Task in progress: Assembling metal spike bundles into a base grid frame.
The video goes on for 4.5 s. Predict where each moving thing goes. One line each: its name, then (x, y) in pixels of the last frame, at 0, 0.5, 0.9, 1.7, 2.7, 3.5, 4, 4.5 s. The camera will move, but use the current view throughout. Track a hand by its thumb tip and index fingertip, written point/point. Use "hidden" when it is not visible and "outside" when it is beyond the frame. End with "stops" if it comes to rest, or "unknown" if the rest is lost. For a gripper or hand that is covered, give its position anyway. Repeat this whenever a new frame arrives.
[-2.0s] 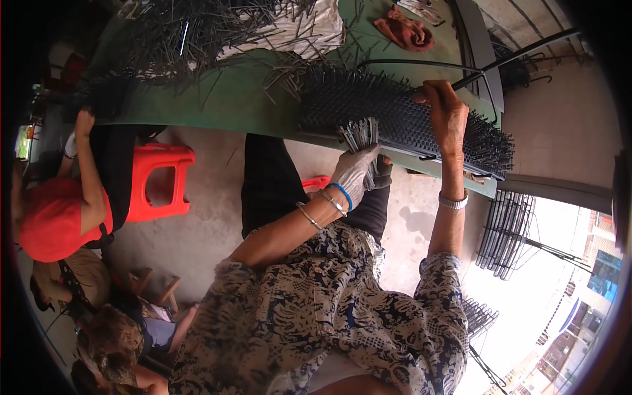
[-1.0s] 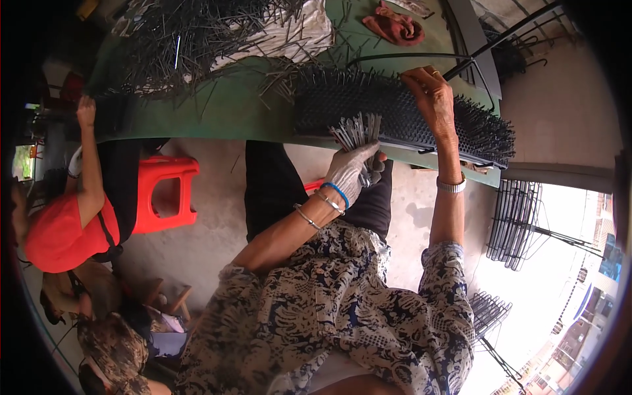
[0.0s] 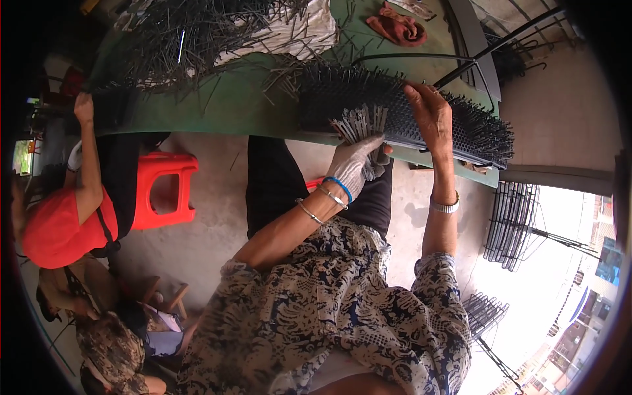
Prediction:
left hand: (380, 136)/(382, 138) (388, 138)/(389, 136) (389, 137)/(390, 139) (387, 136)/(388, 137) (387, 139)/(388, 141) (392, 139)/(395, 141) stops
right hand: (403, 93)/(406, 84) (390, 118)/(390, 119) (394, 121)/(390, 117) (396, 119)/(389, 115) (406, 92)/(410, 84) (402, 121)/(393, 118) (447, 94)/(443, 91) (444, 90)/(442, 86)

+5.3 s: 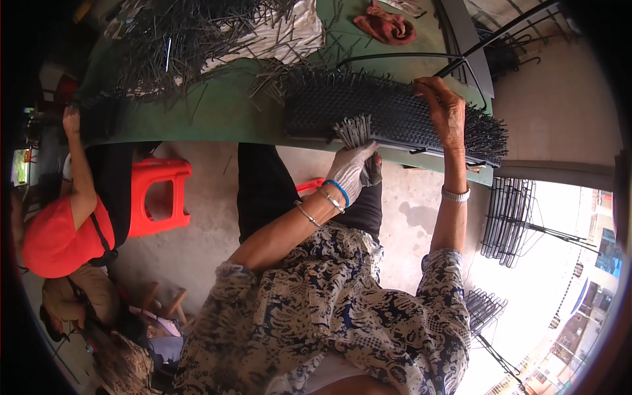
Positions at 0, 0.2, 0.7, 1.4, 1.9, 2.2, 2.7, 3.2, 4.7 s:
bundle of metal spikes: (355, 136) (356, 136) (359, 138) (365, 138) (369, 139) (370, 139) (369, 140) (369, 141) (375, 140)
left hand: (374, 142)/(376, 147) (374, 143)/(377, 148) (377, 144)/(378, 151) (384, 144)/(385, 152) (387, 145)/(388, 153) (387, 144)/(388, 152) (387, 145)/(389, 153) (388, 148)/(390, 155) (396, 143)/(398, 152)
right hand: (425, 88)/(421, 82) (423, 87)/(420, 83) (420, 87)/(419, 83) (411, 87)/(410, 82) (410, 87)/(409, 77) (409, 87)/(409, 77) (418, 89)/(421, 79) (418, 88)/(419, 84) (405, 129)/(404, 127)

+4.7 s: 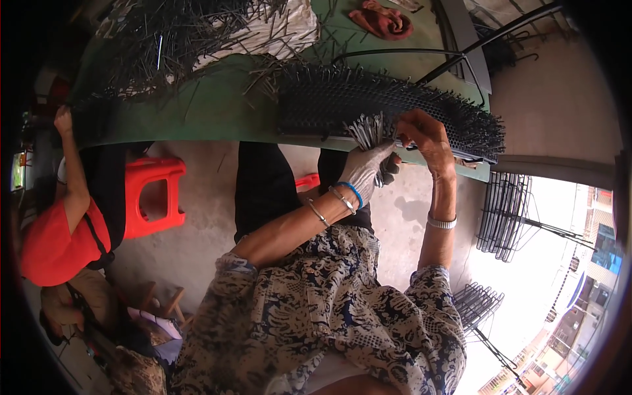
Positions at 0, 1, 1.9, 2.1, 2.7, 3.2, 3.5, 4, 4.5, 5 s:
bundle of metal spikes: (371, 136) (372, 139) (376, 139) (377, 138) (377, 138) (372, 134) (377, 138) stops
right hand: (401, 125)/(400, 124) (417, 86)/(418, 82) (444, 90)/(444, 89) (443, 89)/(443, 87) (426, 91)/(425, 87) (437, 108)/(434, 109) (446, 91)/(445, 90) (430, 93)/(431, 90) (423, 123)/(421, 122) (433, 90)/(434, 89)

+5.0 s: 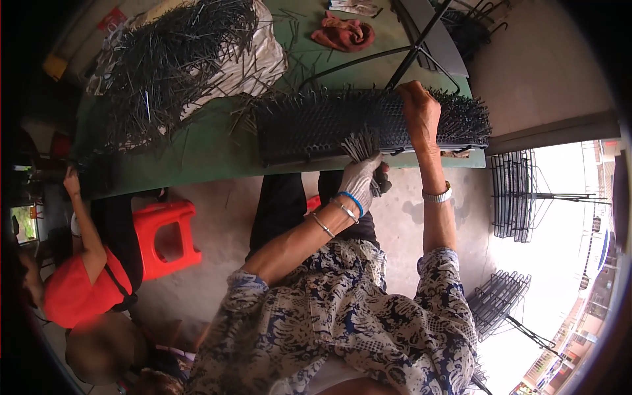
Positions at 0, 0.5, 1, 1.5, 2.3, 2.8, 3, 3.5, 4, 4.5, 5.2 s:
bundle of metal spikes: (363, 149) (367, 143) (367, 147) (370, 147) (369, 144) (370, 144) (369, 145) (370, 144) (373, 144) (375, 148) (378, 146)
left hand: (379, 151)/(382, 157) (384, 147)/(387, 153) (383, 151)/(387, 155) (384, 152)/(385, 158) (386, 149)/(388, 154) (387, 149)/(389, 152) (387, 149)/(389, 153) (387, 150)/(388, 157) (390, 150)/(393, 155) (390, 152)/(392, 159) (395, 152)/(396, 158)
right hand: (404, 90)/(405, 89) (394, 125)/(392, 128) (417, 89)/(417, 88) (407, 92)/(407, 89) (401, 92)/(401, 85) (398, 129)/(396, 126) (421, 108)/(421, 107) (408, 97)/(409, 93) (417, 123)/(417, 123) (428, 94)/(430, 92) (404, 134)/(403, 140)

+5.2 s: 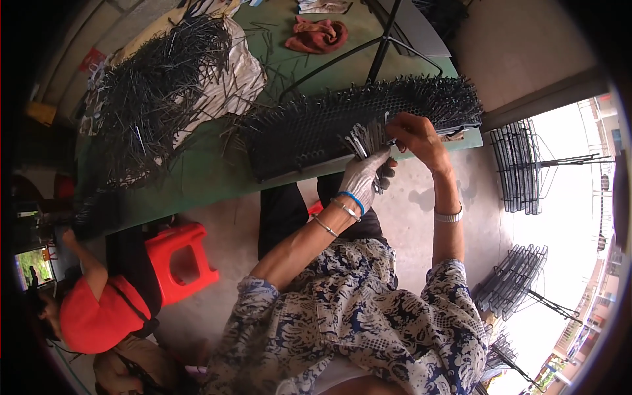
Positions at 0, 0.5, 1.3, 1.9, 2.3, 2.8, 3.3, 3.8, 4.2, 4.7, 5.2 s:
right hand: (391, 128)/(392, 134) (394, 128)/(392, 133) (418, 76)/(417, 76) (418, 79)/(418, 79) (410, 84)/(407, 83) (408, 84)/(405, 78) (405, 91)/(402, 80) (426, 99)/(422, 101) (424, 83)/(424, 82) (421, 79)/(419, 75) (412, 84)/(414, 81)

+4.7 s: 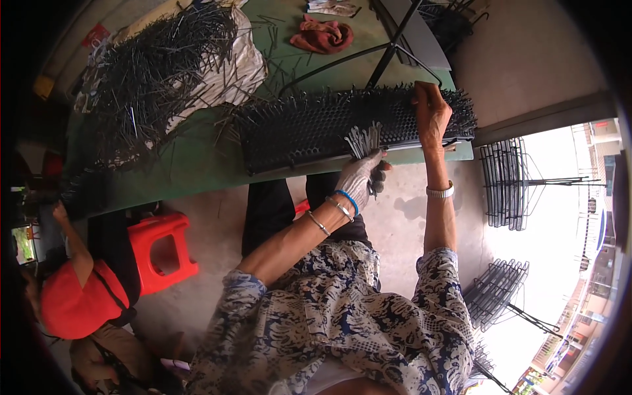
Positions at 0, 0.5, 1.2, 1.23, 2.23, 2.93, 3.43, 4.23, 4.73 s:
single metal spike: hidden hidden hidden hidden (394, 150) (424, 113) (418, 97) hidden hidden
right hand: (420, 89)/(419, 84) (411, 93)/(413, 90) (399, 114)/(403, 103) (396, 118)/(398, 108) (414, 129)/(410, 127) (433, 95)/(436, 94) (421, 93)/(423, 91) (417, 102)/(421, 95) (396, 139)/(395, 141)

